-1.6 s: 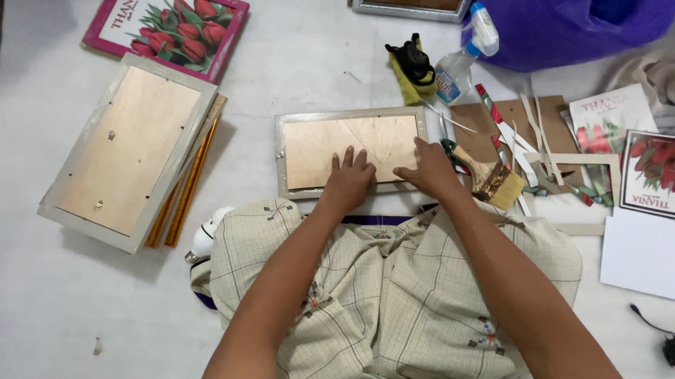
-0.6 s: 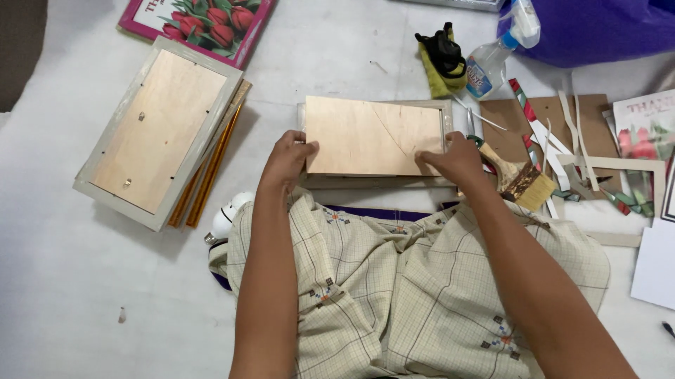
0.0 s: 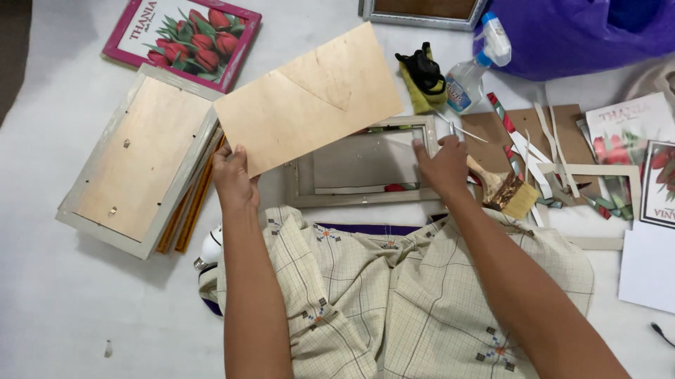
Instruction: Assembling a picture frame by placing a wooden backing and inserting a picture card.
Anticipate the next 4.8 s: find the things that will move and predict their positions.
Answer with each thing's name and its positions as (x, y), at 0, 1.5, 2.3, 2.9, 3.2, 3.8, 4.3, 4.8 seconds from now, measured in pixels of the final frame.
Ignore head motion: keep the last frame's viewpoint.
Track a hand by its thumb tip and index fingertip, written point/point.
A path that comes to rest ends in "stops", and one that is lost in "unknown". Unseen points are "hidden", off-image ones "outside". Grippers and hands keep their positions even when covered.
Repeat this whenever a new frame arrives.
plywood backing board: (309, 100) (366, 152) stops
left hand: (237, 145)/(229, 144) (299, 176)/(296, 164) (298, 176)/(296, 167) (303, 177)/(296, 169) (303, 178)/(286, 163) (310, 174)/(295, 166) stops
right hand: (417, 144)/(441, 144) (422, 170)/(436, 150) (420, 168)/(433, 148) (418, 172)/(434, 153) (416, 171)/(435, 155) (412, 172)/(434, 154) (417, 178)/(431, 168) (416, 176)/(434, 154)

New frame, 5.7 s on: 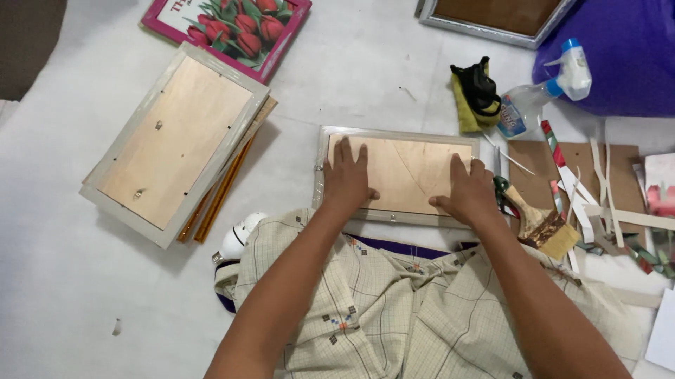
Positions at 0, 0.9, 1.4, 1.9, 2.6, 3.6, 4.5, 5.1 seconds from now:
plywood backing board: (399, 175) (385, 178) (384, 176) (384, 176) (393, 175) (391, 180) (397, 175) (396, 177)
plastic-wrapped beige picture frame: (398, 176) (384, 178) (388, 176) (381, 178) (391, 176) (391, 182) stops
left hand: (378, 194)/(362, 147) (304, 178)/(307, 180) (311, 172)/(311, 168) (319, 181)/(304, 165) (332, 197)/(310, 168) (389, 189)/(412, 139) (388, 205)/(406, 140) (386, 206)/(406, 139)
right hand: (431, 199)/(456, 157) (331, 196)/(363, 165) (315, 191)/(350, 162) (335, 194)/(349, 165) (443, 211)/(466, 212) (478, 182)/(479, 184) (464, 193)/(472, 188) (465, 198)/(470, 195)

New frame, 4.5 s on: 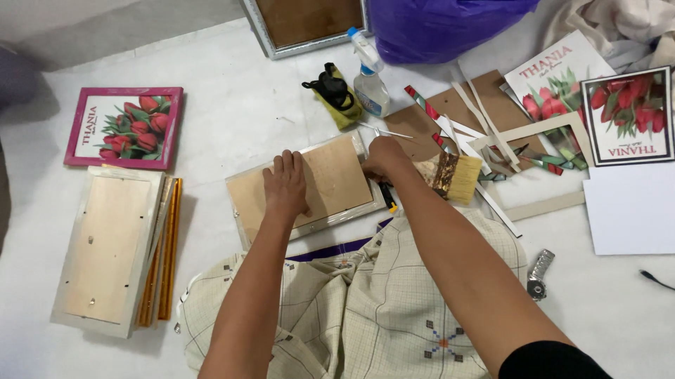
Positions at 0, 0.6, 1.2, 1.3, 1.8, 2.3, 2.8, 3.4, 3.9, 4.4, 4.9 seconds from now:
left hand: (309, 214)/(295, 155) (308, 216)/(295, 155) (303, 218)/(298, 159) (303, 217)/(295, 161) (302, 217)/(292, 161) (305, 216)/(294, 161) (305, 216)/(294, 160) (307, 216)/(268, 163) (301, 225)/(276, 189) (259, 223)/(231, 214) (255, 223)/(239, 221)
right hand: (365, 176)/(376, 168) (367, 179)/(375, 175) (356, 195)/(369, 163) (358, 192)/(370, 166) (362, 191)/(370, 169) (361, 180)/(369, 168) (359, 181)/(368, 168) (359, 191)/(373, 165) (336, 212)/(325, 162) (336, 210)/(332, 153) (338, 211)/(325, 160)

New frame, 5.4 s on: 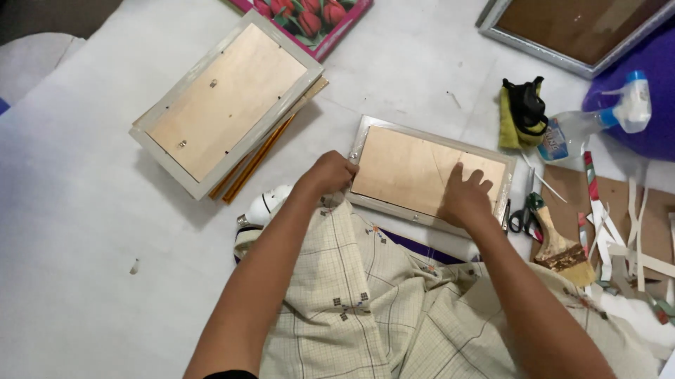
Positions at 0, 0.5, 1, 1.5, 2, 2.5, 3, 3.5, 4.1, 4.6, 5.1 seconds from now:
plywood backing board: (427, 176) (410, 170) (405, 166) (411, 169) (413, 170) (420, 170) (433, 177) (438, 181) (443, 185) (440, 164) (459, 64)
plastic-wrapped beige picture frame: (429, 177) (427, 171) (409, 167) (411, 170) (406, 170) (408, 169) (437, 187) (437, 187) (437, 187) (437, 187) (442, 167)
left hand: (344, 181)/(357, 179) (356, 153)/(356, 148) (358, 155)/(352, 147) (364, 156)/(355, 154) (361, 163)/(353, 150) (364, 164)/(361, 134) (407, 201)/(411, 158) (410, 202)/(413, 162) (390, 158)/(373, 148) (375, 127)/(377, 130) (383, 126)/(376, 127)
right hand: (436, 211)/(461, 166) (356, 169)/(406, 145) (351, 170)/(404, 145) (354, 167)/(404, 145) (360, 173)/(402, 145) (392, 188)/(410, 153) (433, 211)/(445, 164) (436, 208)/(449, 166) (502, 184)/(536, 167) (518, 167)/(525, 175) (524, 99)/(521, 99)

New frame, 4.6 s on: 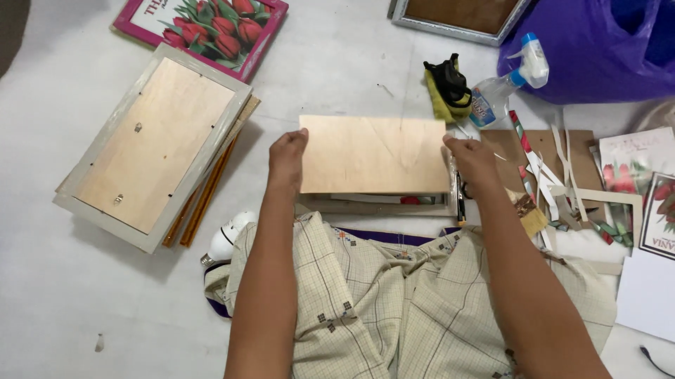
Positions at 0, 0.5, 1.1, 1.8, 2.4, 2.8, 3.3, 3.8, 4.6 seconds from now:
plywood backing board: (373, 155) (365, 52) (373, 58) stops
plastic-wrapped beige picture frame: (377, 197) (374, 159) (383, 168) (381, 165) stops
red tulip picture card: hidden (385, 163) (385, 163) (385, 163) (385, 163) (385, 163) (383, 166) (385, 166) (509, 92)
left hand: (303, 132)/(306, 134) (312, 129)/(306, 131) (351, 157)/(339, 144) (397, 184)/(391, 161) (395, 188)/(390, 168) (397, 168)/(393, 167) (375, 149)/(371, 151) (372, 150)/(369, 153) (425, 197)/(414, 173)
right hand: (445, 141)/(453, 146) (435, 77)/(433, 76) (438, 185)/(453, 177) (439, 174)/(441, 175) (431, 173)/(431, 173) (409, 160)/(406, 163) (424, 192)/(425, 188) (425, 191)/(426, 187) (589, 130)/(590, 121)

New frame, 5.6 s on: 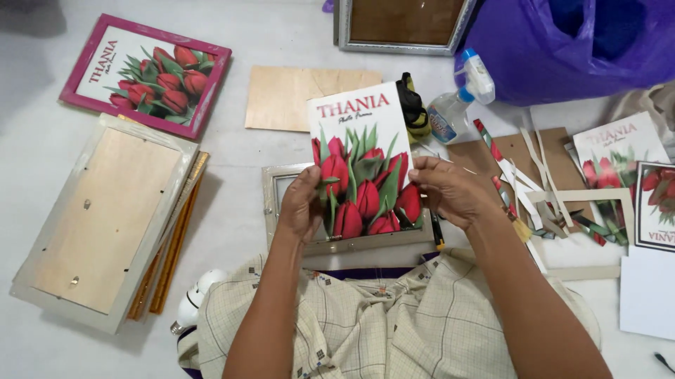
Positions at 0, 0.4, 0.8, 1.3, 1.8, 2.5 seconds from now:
red tulip picture card: (365, 162) (376, 221) (366, 218) (372, 170) (337, 138) (317, 128)
left hand: (316, 170)/(323, 166) (323, 174)/(328, 172) (324, 171)/(322, 167) (301, 169)/(322, 166) (353, 192)/(355, 190) (349, 193)/(354, 197)
right hand: (412, 171)/(406, 165) (408, 182)/(402, 175) (405, 176)/(402, 168) (430, 142)/(434, 144) (447, 165)/(446, 169) (454, 192)/(460, 193)

